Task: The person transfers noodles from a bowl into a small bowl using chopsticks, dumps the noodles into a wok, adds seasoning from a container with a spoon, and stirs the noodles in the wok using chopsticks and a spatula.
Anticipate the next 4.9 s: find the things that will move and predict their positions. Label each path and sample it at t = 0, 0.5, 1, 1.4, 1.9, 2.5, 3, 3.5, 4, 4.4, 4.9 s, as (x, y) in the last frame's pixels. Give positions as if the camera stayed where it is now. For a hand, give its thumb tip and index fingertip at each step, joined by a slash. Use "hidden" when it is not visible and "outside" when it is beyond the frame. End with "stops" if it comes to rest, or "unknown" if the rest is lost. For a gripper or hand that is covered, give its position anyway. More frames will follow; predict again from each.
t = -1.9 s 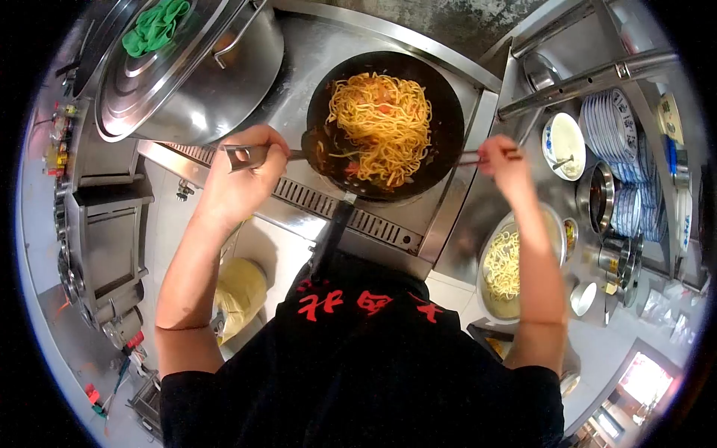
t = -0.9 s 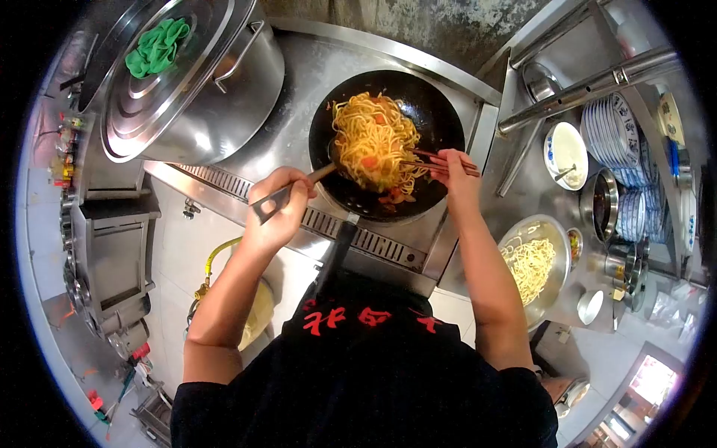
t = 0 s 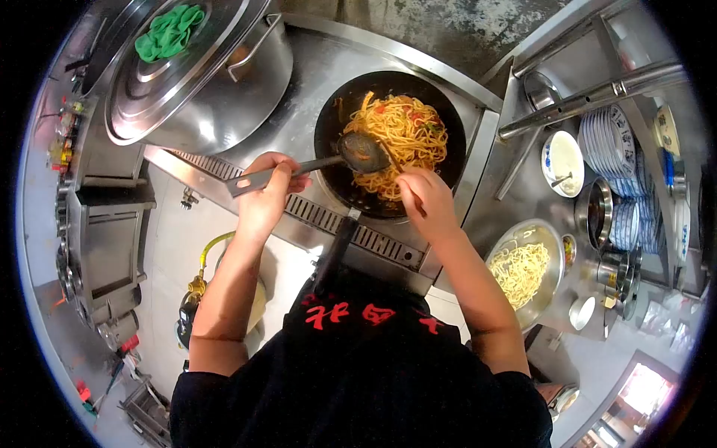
long-handled metal ladle spatula: (314, 166) (320, 167) (326, 159) (307, 171) (314, 158) (326, 145) (302, 169) (324, 161) (313, 151) (319, 159) (308, 171)
pair of long reddish-brown chopsticks: (398, 168) (392, 204) (419, 173) (474, 174) (452, 155) (444, 141) (409, 205) (457, 167) (481, 136) (429, 156) (454, 180)
orange stir-fried noodles with vegetables: (398, 140) (407, 142) (395, 140) (394, 144) (394, 136) (390, 138) (389, 149) (397, 139) (403, 138) (383, 136) (390, 141)
left hand: (283, 162)/(293, 166) (274, 166)/(286, 169) (307, 155)/(316, 161) (281, 175)/(290, 178) (293, 161)/(303, 161) (312, 155)/(318, 157) (282, 190)/(289, 187) (308, 164)/(313, 168) (292, 158)/(298, 158) (300, 163)/(308, 165) (292, 173)/(299, 178)
right hand: (402, 186)/(401, 177) (398, 221)/(392, 212) (427, 183)/(423, 179) (491, 175)/(485, 172) (469, 148)/(457, 148) (457, 132)/(444, 134) (413, 216)/(411, 212) (470, 157)/(459, 158) (496, 129)/(485, 131) (442, 142)/(431, 146) (470, 171)/(462, 174)

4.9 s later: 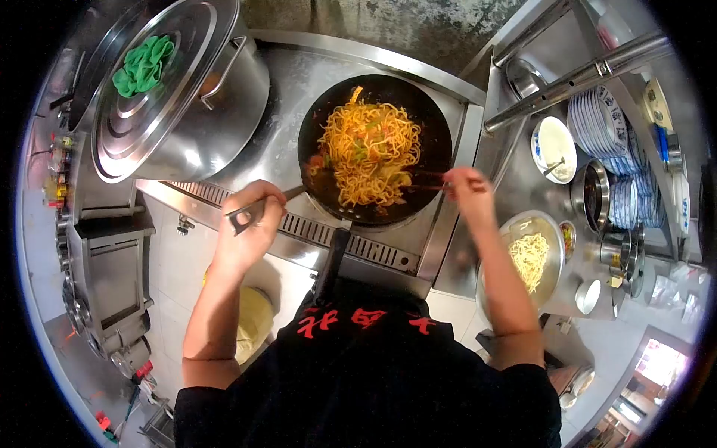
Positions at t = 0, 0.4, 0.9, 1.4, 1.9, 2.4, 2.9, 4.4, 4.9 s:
long-handled metal ladle spatula: (288, 195) (287, 173) (301, 156) (283, 187) (297, 193) (292, 203) (283, 206) (291, 190) (287, 208)
pair of long reddish-brown chopsticks: (440, 183) (450, 156) (417, 127) (396, 212) (425, 158) (405, 177) (491, 248) (459, 154) (396, 102)
orange stir-fried noodles with vegetables: (369, 152) (372, 143) (371, 148) (375, 164) (390, 153) (369, 151) (359, 146) (379, 145) (369, 149)
left hand: (273, 199)/(281, 203) (264, 178)/(274, 180) (295, 161)/(298, 160) (270, 204)/(276, 201) (271, 197)/(278, 198) (275, 214)/(280, 213) (269, 215)/(274, 213) (274, 202)/(279, 199) (271, 224)/(276, 221)
right hand: (455, 172)/(448, 176) (467, 146)/(455, 149) (425, 116)/(414, 119) (393, 215)/(389, 209) (432, 158)/(428, 151) (403, 169)/(403, 169) (557, 170)/(544, 193) (464, 151)/(461, 148) (399, 92)/(395, 98)

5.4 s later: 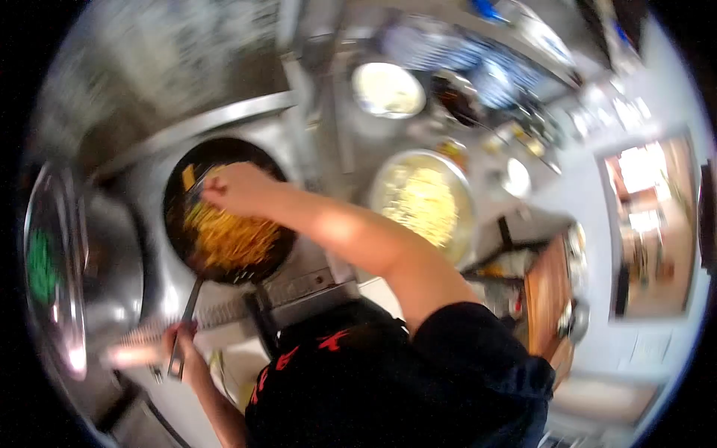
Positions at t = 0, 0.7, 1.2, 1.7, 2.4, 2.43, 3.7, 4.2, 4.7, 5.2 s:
long-handled metal ladle spatula: (190, 305) (167, 276) (188, 290) (164, 280) (168, 293) (169, 292) (176, 275) (168, 305) (175, 317) (180, 312)
pair of long reddish-brown chopsticks: (204, 185) (248, 173) (266, 221) (269, 166) (250, 263) (240, 260) (238, 176) (283, 242) (281, 222) (281, 213)
orange stir-fried noodles with vegetables: (233, 230) (231, 222) (213, 213) (210, 211) (215, 226) (214, 223) (237, 217) (224, 218) (226, 211) (230, 209)
left hand: (179, 327)/(178, 322) (150, 290)/(151, 285) (177, 301)/(183, 297) (159, 292)/(164, 288) (168, 312)/(171, 308) (169, 310)/(171, 306) (160, 283)/(162, 279) (150, 329)/(152, 320) (158, 344)/(161, 337) (162, 344)/(166, 337)
right hand: (207, 196)/(213, 194) (255, 165)/(257, 176) (269, 201)/(265, 210) (277, 150)/(272, 153) (254, 263)/(250, 263) (249, 256)/(246, 256) (246, 177)/(248, 178) (292, 240)/(282, 241) (303, 204)/(291, 214) (313, 197)/(304, 204)

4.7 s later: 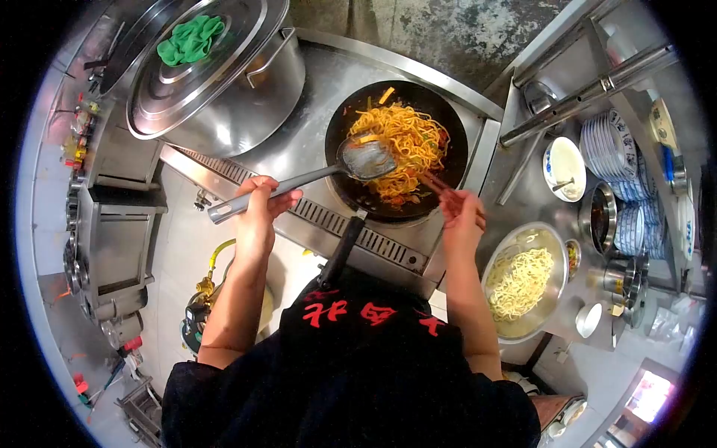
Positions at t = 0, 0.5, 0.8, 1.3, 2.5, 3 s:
long-handled metal ladle spatula: (305, 179) (314, 180) (305, 178) (312, 175) (347, 180) (381, 194)
pair of long reddish-brown chopsticks: (445, 193) (446, 187) (448, 194) (454, 193) (452, 200) (555, 340)
left hand: (264, 183)/(273, 181) (270, 187)/(278, 186) (261, 186)/(269, 186) (256, 189)/(263, 188) (330, 219)/(336, 195) (331, 228)/(358, 209)
right hand: (472, 195)/(457, 194) (478, 197)/(467, 196) (476, 202)/(466, 203) (480, 196)/(467, 194) (492, 220)/(476, 213) (564, 355)/(558, 349)

